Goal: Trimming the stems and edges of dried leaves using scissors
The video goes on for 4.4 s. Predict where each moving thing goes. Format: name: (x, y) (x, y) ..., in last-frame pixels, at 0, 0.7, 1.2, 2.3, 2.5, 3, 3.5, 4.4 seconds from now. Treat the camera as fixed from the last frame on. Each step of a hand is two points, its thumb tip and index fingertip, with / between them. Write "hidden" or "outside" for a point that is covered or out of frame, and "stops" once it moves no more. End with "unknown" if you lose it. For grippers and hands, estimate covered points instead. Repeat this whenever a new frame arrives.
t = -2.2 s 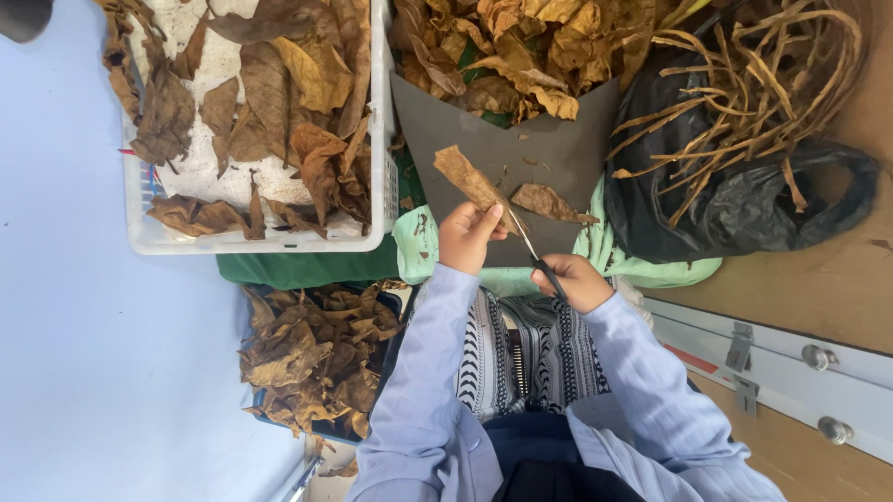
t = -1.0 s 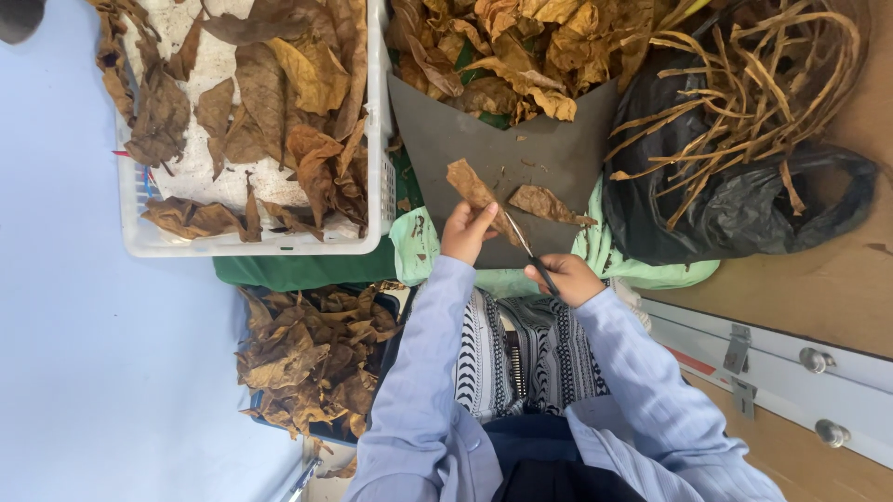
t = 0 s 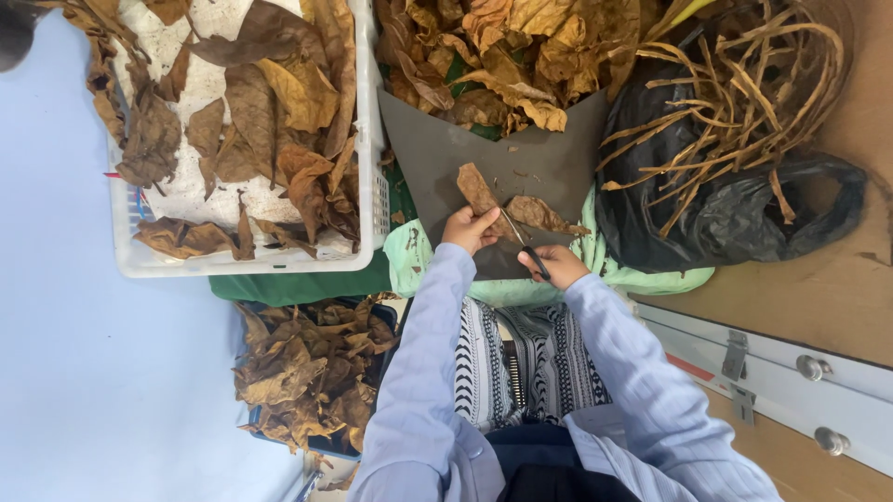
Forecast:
small folded brown leaf: (480, 195) (489, 200) (489, 200) (489, 204) (489, 204) (491, 206) (492, 209) (496, 216)

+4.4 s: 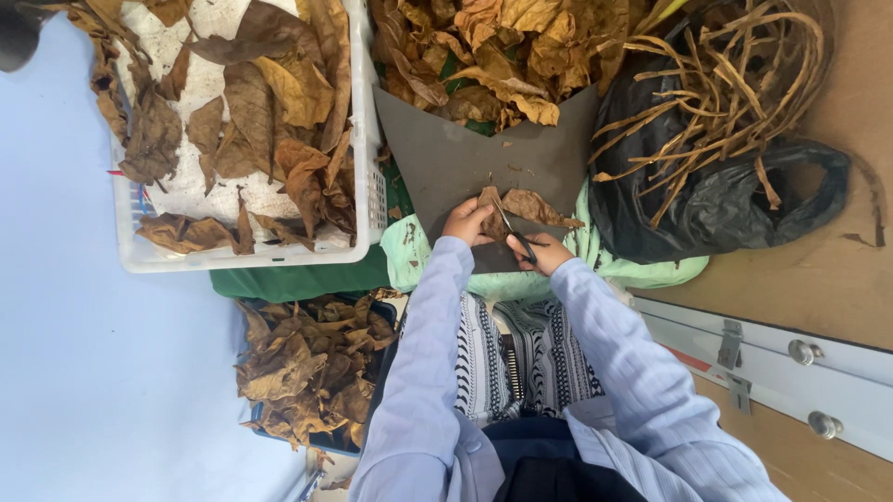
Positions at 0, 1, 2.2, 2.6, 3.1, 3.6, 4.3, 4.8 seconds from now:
black-handled scissors: (515, 234) (517, 234) (514, 234) (517, 242) (525, 162) stops
small folded brown leaf: (493, 213) (499, 226) (501, 242) (477, 238) (480, 241) (481, 242) (477, 242) (495, 234)
left hand: (494, 205)/(492, 198) (497, 208)/(489, 204) (494, 209)/(493, 210) (479, 197)/(480, 202) (471, 201)/(474, 196) (474, 202)/(474, 196) (473, 204)/(474, 198) (479, 204)/(478, 207)
right hand: (504, 237)/(517, 258) (502, 235)/(512, 253) (505, 238)/(518, 257) (511, 245)/(513, 260) (541, 182)/(555, 154) (501, 225)/(497, 212) (536, 215)/(548, 212) unknown

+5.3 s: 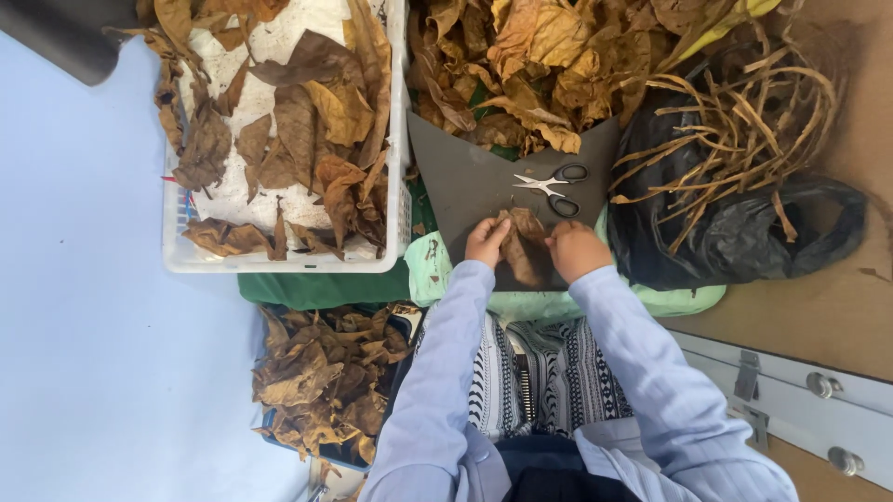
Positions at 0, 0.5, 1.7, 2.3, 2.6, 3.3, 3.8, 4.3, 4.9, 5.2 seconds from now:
black-handled scissors: (551, 187) (551, 187) (551, 187) (551, 187) (551, 187) (551, 187) (551, 187) (554, 202) (560, 275) (558, 267)
small folded brown leaf: (515, 255) (465, 276) hidden hidden hidden hidden hidden hidden hidden hidden
large oval dried leaf: (374, 86) (374, 86) (374, 86) (354, 42) (355, 27) (460, 101) (471, 214) (459, 225) (464, 206) (461, 209)
left hand: (514, 221)/(508, 223) (465, 252)/(459, 247) (442, 322)/(451, 299) (459, 306)/(456, 284) (452, 288)/(450, 266) (491, 256)/(459, 222) (479, 222)/(455, 226) (487, 231)/(456, 234) (493, 220)/(473, 218) (487, 217)/(463, 214)
right hand: (549, 244)/(559, 241) (535, 258)/(541, 254) (380, 41)/(403, 28) (370, 2)/outside outside (501, 112)/(513, 120) (557, 225)/(571, 205) (567, 223)/(584, 202) (551, 283)/(555, 292) (547, 274)/(551, 285)

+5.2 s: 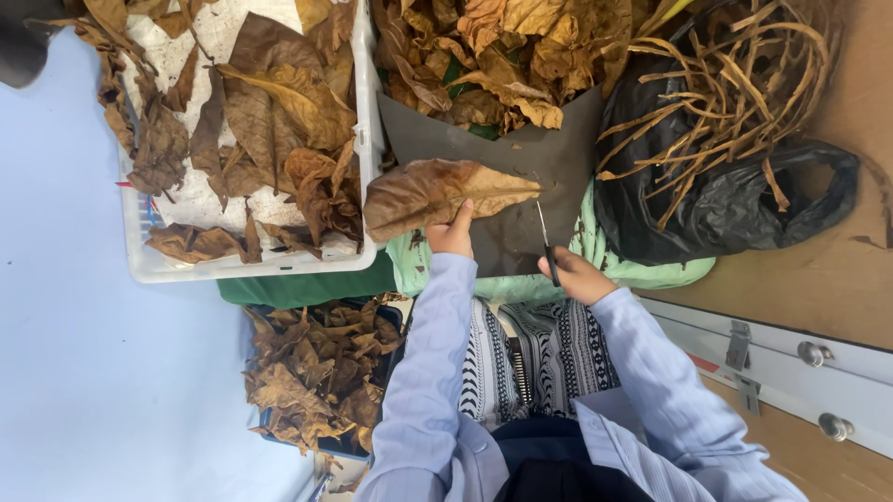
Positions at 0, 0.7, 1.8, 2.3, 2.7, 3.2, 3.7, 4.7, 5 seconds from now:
black-handled scissors: (548, 248) (539, 234) (538, 232) stops
left hand: (471, 201)/(446, 199) (471, 212)/(447, 211) (464, 206)/(441, 214) (464, 205)/(437, 213) (464, 207)/(436, 213) (465, 207)/(435, 213) (467, 209)/(443, 216) stops
right hand: (537, 257)/(542, 268) (527, 235)/(534, 256) (525, 231)/(537, 254) stops

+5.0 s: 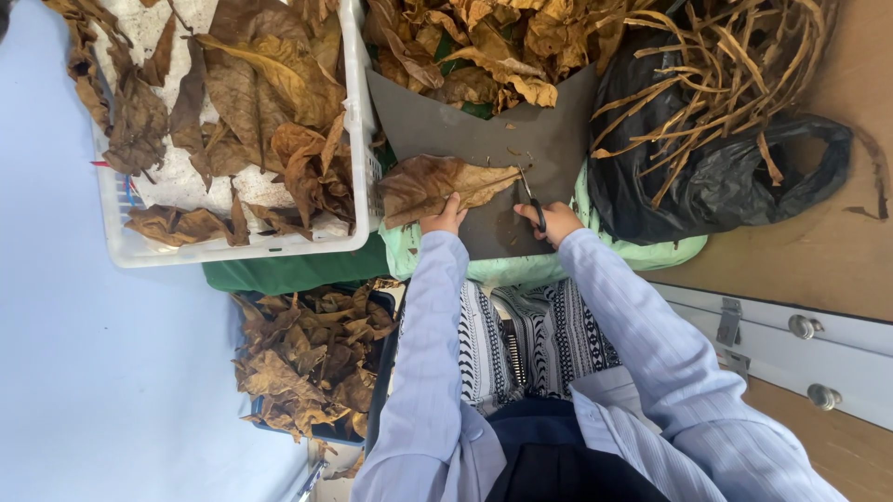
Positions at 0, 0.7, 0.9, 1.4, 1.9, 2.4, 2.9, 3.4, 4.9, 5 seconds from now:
black-handled scissors: (534, 205) (538, 204) (534, 198) (534, 205) (541, 196) (535, 172) (540, 176) (540, 176) (543, 207) (534, 228)
large oval dried leaf: (442, 187) (444, 187) (444, 187) (443, 185) (441, 184) (439, 184) (442, 184) (439, 183) (427, 101) (418, 97)
left hand: (459, 190)/(437, 197) (461, 191)/(434, 197) (463, 190)/(436, 196) (460, 190)/(432, 198) (460, 188)/(437, 194) (460, 186)/(439, 195) (460, 188)/(441, 195) (455, 192)/(444, 191) (474, 192)/(469, 196) (476, 192)/(471, 196)
right hand: (515, 207)/(533, 227) (520, 199)/(533, 225) (515, 190)/(529, 220) (516, 203)/(536, 230) (523, 204)/(546, 218) (537, 153)/(554, 150) (542, 136)/(547, 134) (728, 77)/(735, 70) (542, 232)/(562, 215) (536, 257)/(547, 237)

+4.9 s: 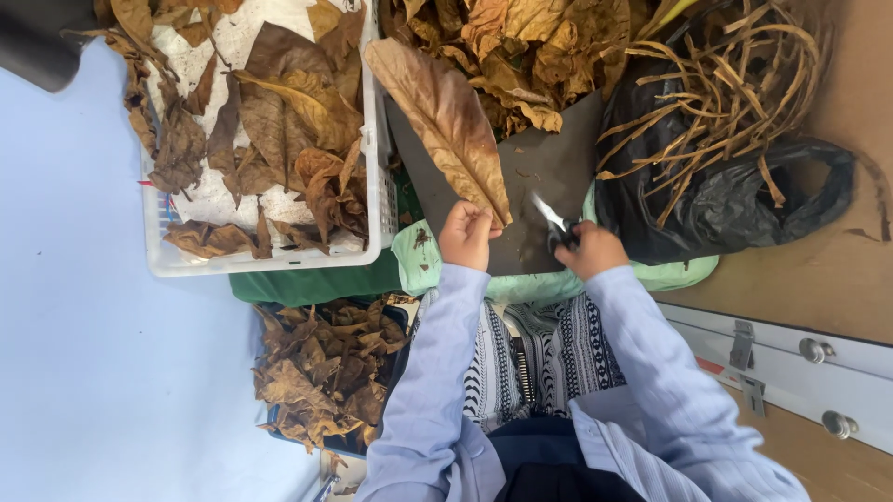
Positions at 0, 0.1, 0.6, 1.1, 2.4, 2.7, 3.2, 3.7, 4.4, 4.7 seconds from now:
black-handled scissors: (557, 226) (547, 247) (544, 264) (544, 266) (520, 247) (520, 247) (519, 250) (519, 245) stops
large oval dried leaf: (444, 125) (435, 122) (474, 114) (486, 137) stops
left hand: (487, 211)/(483, 215) (489, 211)/(484, 215) (511, 219)/(504, 224) (510, 222)/(504, 229) (496, 210)/(493, 227) stops
right hand: (556, 251)/(576, 234) (549, 275)/(561, 256) (534, 287)/(552, 285) (532, 277)/(550, 294) (508, 248)/(523, 271) (508, 244)/(524, 268) (510, 256)/(520, 273) (504, 241)/(519, 264) stops

